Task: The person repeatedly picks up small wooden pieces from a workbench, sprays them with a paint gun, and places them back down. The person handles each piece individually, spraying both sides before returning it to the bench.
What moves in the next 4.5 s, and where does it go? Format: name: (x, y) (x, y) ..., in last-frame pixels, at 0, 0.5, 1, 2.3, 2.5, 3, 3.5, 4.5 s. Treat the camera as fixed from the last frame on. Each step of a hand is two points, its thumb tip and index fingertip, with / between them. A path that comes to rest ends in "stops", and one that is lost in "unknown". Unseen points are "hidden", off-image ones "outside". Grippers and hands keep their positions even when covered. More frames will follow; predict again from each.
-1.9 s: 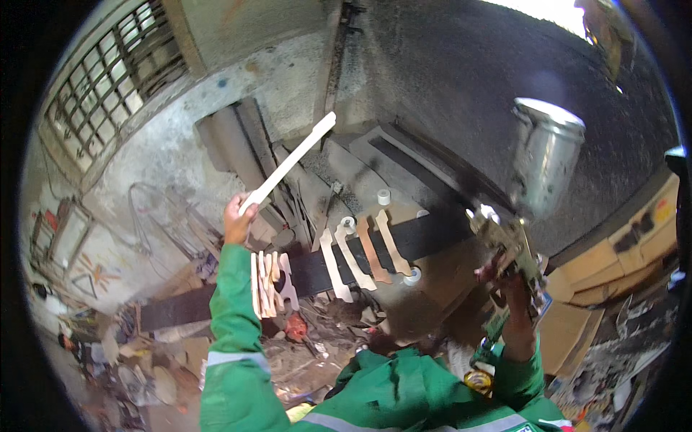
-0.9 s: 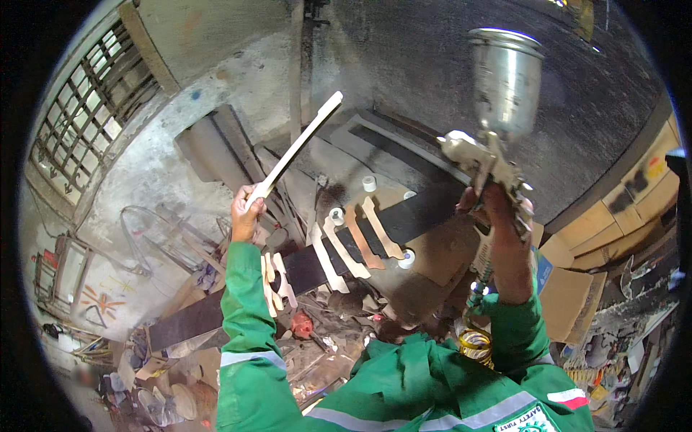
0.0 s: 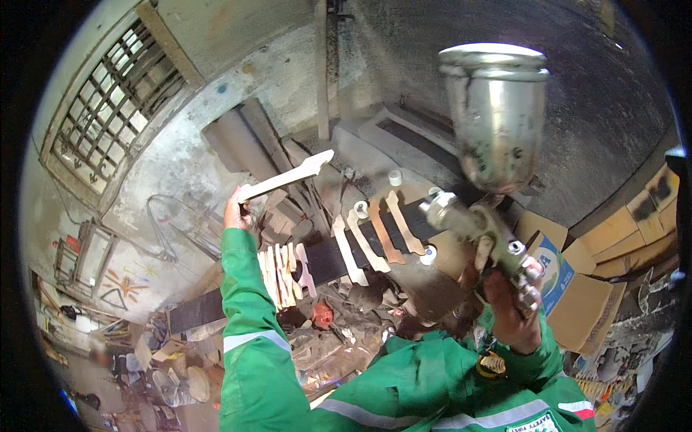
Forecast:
metal paint spray gun with cup: (489, 197) (507, 191) (471, 222) (465, 201) (509, 209) (466, 206) (518, 197) (520, 190)
long slim wooden piece: (285, 178) (297, 177) (299, 177) (341, 187) (302, 169) (340, 143) (314, 152) (288, 164)
left hand: (235, 185)/(243, 185) (254, 183)/(260, 185) (254, 187)/(260, 188) (307, 174)/(308, 176) (280, 178)/(282, 179) (314, 151)/(318, 155) (286, 162)/(285, 158) (242, 184)/(235, 176)
right hand: (484, 279)/(479, 268) (491, 255)/(487, 251) (460, 301)/(459, 290) (460, 231)/(445, 234) (497, 248)/(489, 241) (449, 268)/(453, 267) (499, 242)/(489, 245) (509, 252)/(500, 247)

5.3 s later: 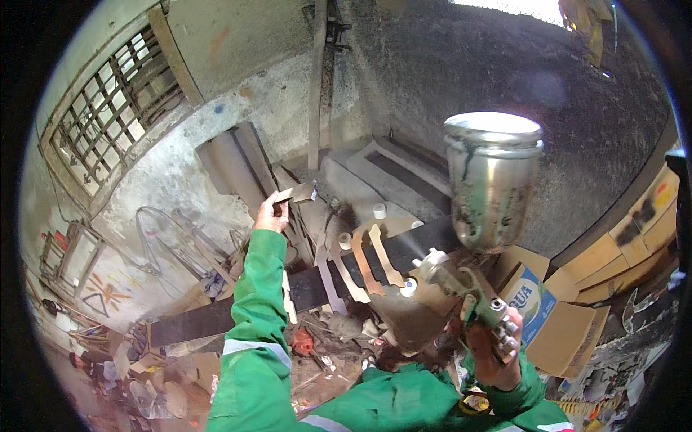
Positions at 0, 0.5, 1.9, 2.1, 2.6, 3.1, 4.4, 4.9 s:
metal paint spray gun with cup: (481, 254) (481, 233) (480, 246) (490, 264) (489, 286) (490, 281) (479, 254) (492, 246)
long slim wooden piece: (296, 193) (274, 229) (296, 281) (301, 300) (312, 284) (311, 288) (311, 294) (311, 294)
forked wooden piece: hidden hidden hidden hidden hidden hidden (243, 313) (227, 229)
left hand: (274, 189)/(275, 193) (256, 233)/(256, 232) (293, 291)/(292, 281) (291, 301)/(299, 297) (315, 299)/(320, 299) (324, 302)/(325, 294) (239, 329)/(244, 332) (212, 292)/(217, 274)
right hand: (459, 330)/(458, 314) (467, 292)/(461, 276) (489, 282)/(476, 279) (495, 292)/(484, 285) (487, 315)/(478, 309) (493, 310)/(485, 303) (483, 279)/(477, 273) (508, 290)/(496, 281)

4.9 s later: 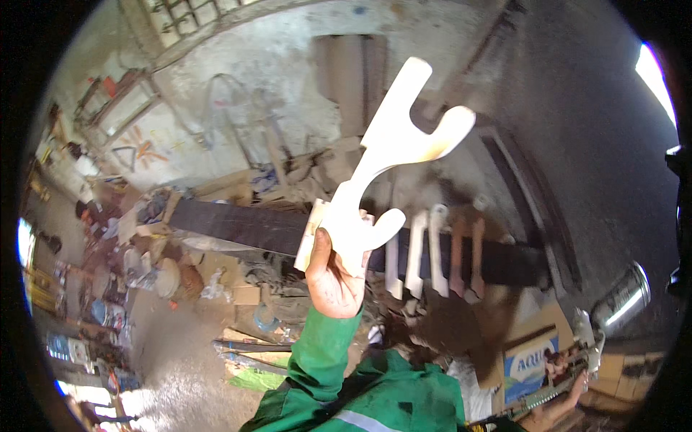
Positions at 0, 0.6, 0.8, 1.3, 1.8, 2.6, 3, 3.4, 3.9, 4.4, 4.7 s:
metal paint spray gun with cup: (597, 329) (630, 332) (634, 326) (635, 336) (626, 349) (624, 363) (601, 348) (600, 339) (617, 326) (593, 320) (583, 344)
forked wooden piece: (384, 157) (479, 149) (493, 144) (511, 155) (458, 151) (477, 180) (494, 185) (511, 186) (530, 234) (580, 301) (581, 276)
left hand: (317, 232)/(335, 209) (435, 159)/(446, 160) (452, 149)/(460, 155) (468, 154)/(478, 161) (418, 136)/(424, 133) (455, 177)/(458, 164) (468, 177)/(473, 164) (460, 190)/(483, 178) (492, 255)/(496, 245) (589, 294)/(593, 275) (573, 268)/(586, 249)
right hand: (586, 373)/(580, 358) (587, 375)/(596, 362) (597, 365)/(605, 355) (597, 366)/(609, 351) (590, 394)/(591, 382) (588, 412)/(595, 381) (556, 401)/(582, 377) (562, 386)/(568, 377) (588, 341)/(590, 336) (560, 346)/(567, 329) (556, 372)/(558, 361)

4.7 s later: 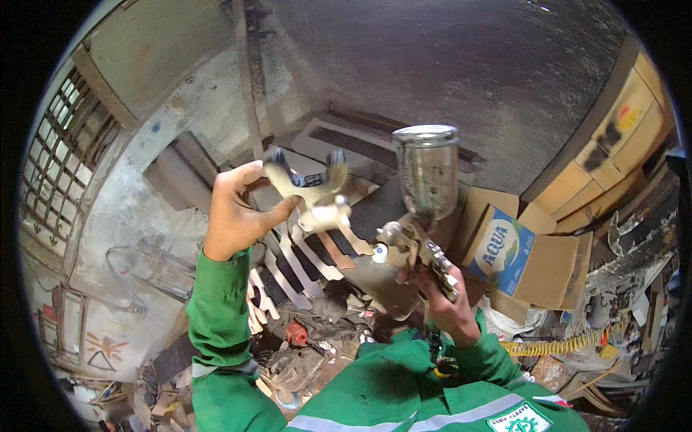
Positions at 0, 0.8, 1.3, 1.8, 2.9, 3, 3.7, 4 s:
metal paint spray gun with cup: (424, 225) (396, 204) (406, 198) (410, 190) (425, 174) (441, 163) (383, 195) (416, 163)
forked wooden piece: (314, 197) (253, 169) (265, 163) (280, 168) (239, 174) (238, 180) (287, 155) (282, 159)
left hand: (293, 202)/(291, 179) (242, 196)/(237, 204) (249, 193)/(247, 199) (275, 162)/(262, 169) (214, 198)/(207, 201) (210, 205)/(202, 205) (275, 187)/(281, 184) (267, 192)/(272, 190)
right hand: (413, 272)/(413, 259) (389, 287)/(391, 253) (397, 275)/(395, 252) (392, 263)/(389, 245) (429, 242)/(424, 246) (443, 227)/(433, 221) (376, 269)/(382, 255) (405, 234)/(401, 226)

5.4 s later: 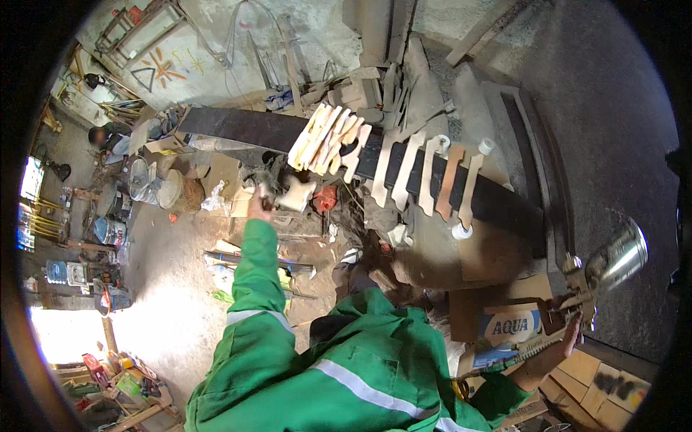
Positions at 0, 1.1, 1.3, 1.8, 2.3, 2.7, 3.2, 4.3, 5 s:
metal paint spray gun with cup: (589, 283) (556, 270) (555, 263) (551, 272) (563, 320) (596, 304) (600, 340) (582, 338) (581, 370)
forked wooden piece: (283, 189) (284, 135) (284, 135) hidden hidden hidden hidden hidden hidden
forked wooden piece: hidden (309, 143) (312, 139) (283, 111) (395, 80) (488, 66) (509, 81) (461, 71) (447, 64)
left hand: (257, 184)/(263, 187) (298, 159)/(291, 153) (306, 165)/(304, 150) (271, 126)/(269, 119) (335, 84)/(352, 85) (440, 64)/(454, 69) (458, 67)/(473, 76) (419, 40)/(432, 46) (435, 94)/(430, 82)
right hand: (577, 323)/(574, 304) (546, 291)/(533, 279) (546, 288)/(535, 275) (542, 300)/(534, 282) (508, 348)/(512, 320) (523, 332)/(534, 320) (540, 345)/(558, 345) (511, 373)/(527, 361) (508, 397)/(526, 363)

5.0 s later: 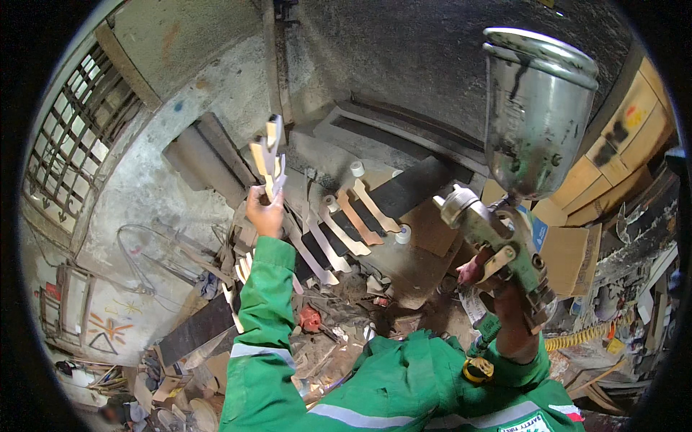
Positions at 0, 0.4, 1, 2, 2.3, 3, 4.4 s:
metal paint spray gun with cup: (514, 203) (445, 214) (435, 203) (439, 189) (446, 227) (444, 203) (478, 181)
forked wooden piece: (270, 162) (288, 168) (300, 154) (379, 205) (333, 184) (278, 160) (257, 154)
left hand: (282, 188)/(272, 185) (270, 189)/(265, 183) (276, 193)/(275, 179) (368, 194)/(364, 174) (304, 193)/(306, 171) (268, 187)/(255, 198) (224, 180)/(210, 183)
right hand: (489, 280)/(478, 252) (440, 299)/(446, 272) (430, 269)/(436, 261) (409, 242)/(412, 229) (444, 270)/(434, 265) (422, 285)/(426, 253) (469, 252)/(463, 241)

